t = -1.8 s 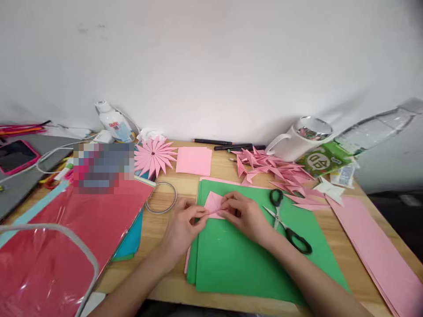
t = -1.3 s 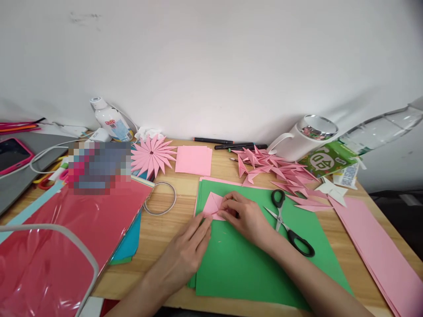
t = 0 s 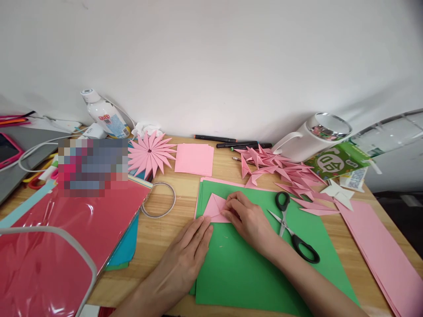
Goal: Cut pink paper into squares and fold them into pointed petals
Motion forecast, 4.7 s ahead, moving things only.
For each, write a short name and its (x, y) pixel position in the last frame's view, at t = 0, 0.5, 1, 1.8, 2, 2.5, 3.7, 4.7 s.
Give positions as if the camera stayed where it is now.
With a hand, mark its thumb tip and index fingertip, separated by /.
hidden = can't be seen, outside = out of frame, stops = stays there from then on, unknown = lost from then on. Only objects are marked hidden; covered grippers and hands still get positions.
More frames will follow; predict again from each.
pink paper square folded into a petal: (215, 209) (216, 210) (215, 210) (215, 210) (215, 210) (215, 210) (227, 225) (228, 228)
left hand: (201, 248)/(213, 229) (205, 249)/(213, 230) (215, 263)/(217, 241) (224, 269)/(219, 235) (224, 269)/(219, 233) (224, 260)/(220, 231) (220, 265)/(220, 232) (219, 255)/(220, 235)
right hand: (225, 208)/(226, 214) (231, 214)/(216, 215) (234, 217)/(213, 217) (229, 213)/(219, 215) (228, 212)/(220, 215) (223, 221)/(222, 222) (239, 208)/(230, 197) (231, 214)/(222, 210)

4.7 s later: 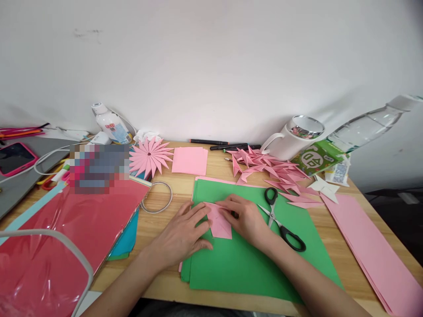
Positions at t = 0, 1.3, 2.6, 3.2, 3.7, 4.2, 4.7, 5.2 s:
left hand: (212, 245)/(213, 227) (209, 235)/(213, 225) (205, 233)/(212, 225) (209, 236)/(216, 224) (213, 237)/(217, 225) (215, 237)/(215, 226) (216, 236)/(215, 228) (216, 244)/(214, 231)
right hand: (222, 208)/(215, 205) (224, 222)/(221, 229) (223, 225)/(224, 234) (224, 224)/(218, 226) (223, 223)/(217, 225) (225, 219)/(216, 218) (254, 233)/(235, 228) (225, 222)/(225, 214)

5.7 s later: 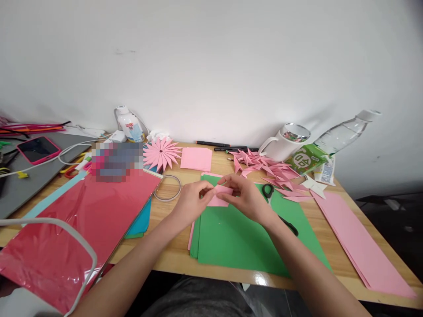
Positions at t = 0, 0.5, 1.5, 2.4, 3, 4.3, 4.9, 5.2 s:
pink paper square folded into a petal: (219, 195) (201, 189) (197, 190) (196, 194) (195, 194) (196, 198) (198, 179) (198, 181)
left hand: (216, 191)/(215, 196) (204, 182)/(198, 193) (200, 185)/(196, 184) (198, 186)/(198, 188) (199, 187)/(197, 189) (200, 188)/(196, 193) (194, 182)/(195, 171) (201, 187)/(199, 189)
right hand: (218, 194)/(219, 186) (204, 187)/(207, 182) (201, 188)/(204, 186) (201, 188)/(201, 189) (199, 188)/(198, 187) (200, 188)/(207, 197) (203, 191)/(203, 188) (204, 190)/(204, 185)

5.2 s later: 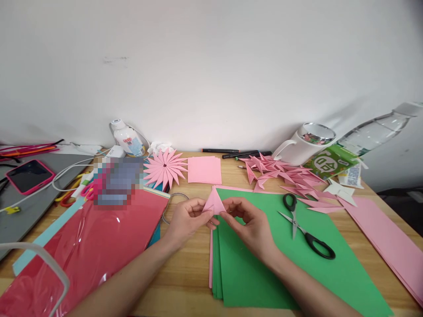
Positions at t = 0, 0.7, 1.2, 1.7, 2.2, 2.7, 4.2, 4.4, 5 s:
pink paper square folded into a petal: (214, 203) (209, 210) (207, 212) (207, 213) (206, 216) (215, 218) (212, 214) (213, 216) (216, 211)
left hand: (220, 212)/(217, 212) (215, 209)/(210, 210) (211, 212)/(208, 209) (210, 213)/(207, 210) (209, 214)/(206, 212) (218, 212)/(212, 212) (218, 210)/(208, 217) (219, 211)/(213, 220) (217, 207)/(218, 222)
right hand: (222, 213)/(222, 207) (218, 214)/(218, 215) (220, 218)/(216, 214) (219, 220)/(216, 216) (220, 223)/(218, 224) (218, 215)/(219, 224) (217, 211)/(223, 229) (218, 212)/(226, 228) (218, 212)/(218, 215)

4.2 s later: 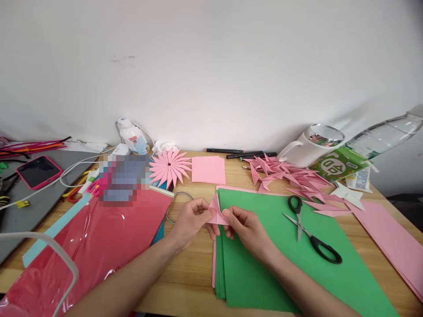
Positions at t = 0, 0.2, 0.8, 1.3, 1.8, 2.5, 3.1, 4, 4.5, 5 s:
pink paper square folded into a petal: (217, 213) (218, 215) (221, 211) (223, 215) (224, 216) (224, 221) (226, 211) (223, 216) (224, 212) (225, 212)
left hand: (223, 209)/(212, 216) (224, 210)/(217, 219) (222, 206)/(222, 221) (223, 209)/(226, 225) (226, 212)/(221, 226) (226, 217)/(220, 226) (227, 215)/(220, 225) (225, 213)/(221, 220) (225, 210)/(223, 219) (225, 212)/(223, 216)
right hand: (222, 210)/(227, 228) (223, 211)/(231, 228) (223, 212)/(222, 214) (223, 213)/(226, 218) (222, 214)/(227, 221) (224, 216)/(226, 223) (226, 211)/(230, 217) (224, 213)/(228, 217) (227, 211)/(228, 211) (225, 213)/(224, 213)

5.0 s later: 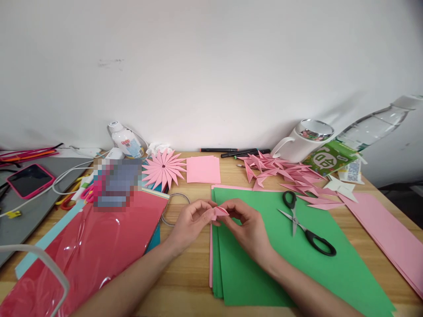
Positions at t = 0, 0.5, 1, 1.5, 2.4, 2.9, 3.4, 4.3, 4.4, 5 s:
left hand: (218, 212)/(217, 216) (216, 211)/(212, 212) (216, 212)/(216, 207) (218, 214)/(216, 215) (217, 216)/(219, 215) (219, 217)/(216, 216) (218, 214)/(217, 212) (220, 215)/(215, 218) (218, 212)/(212, 214) (220, 214)/(215, 221)

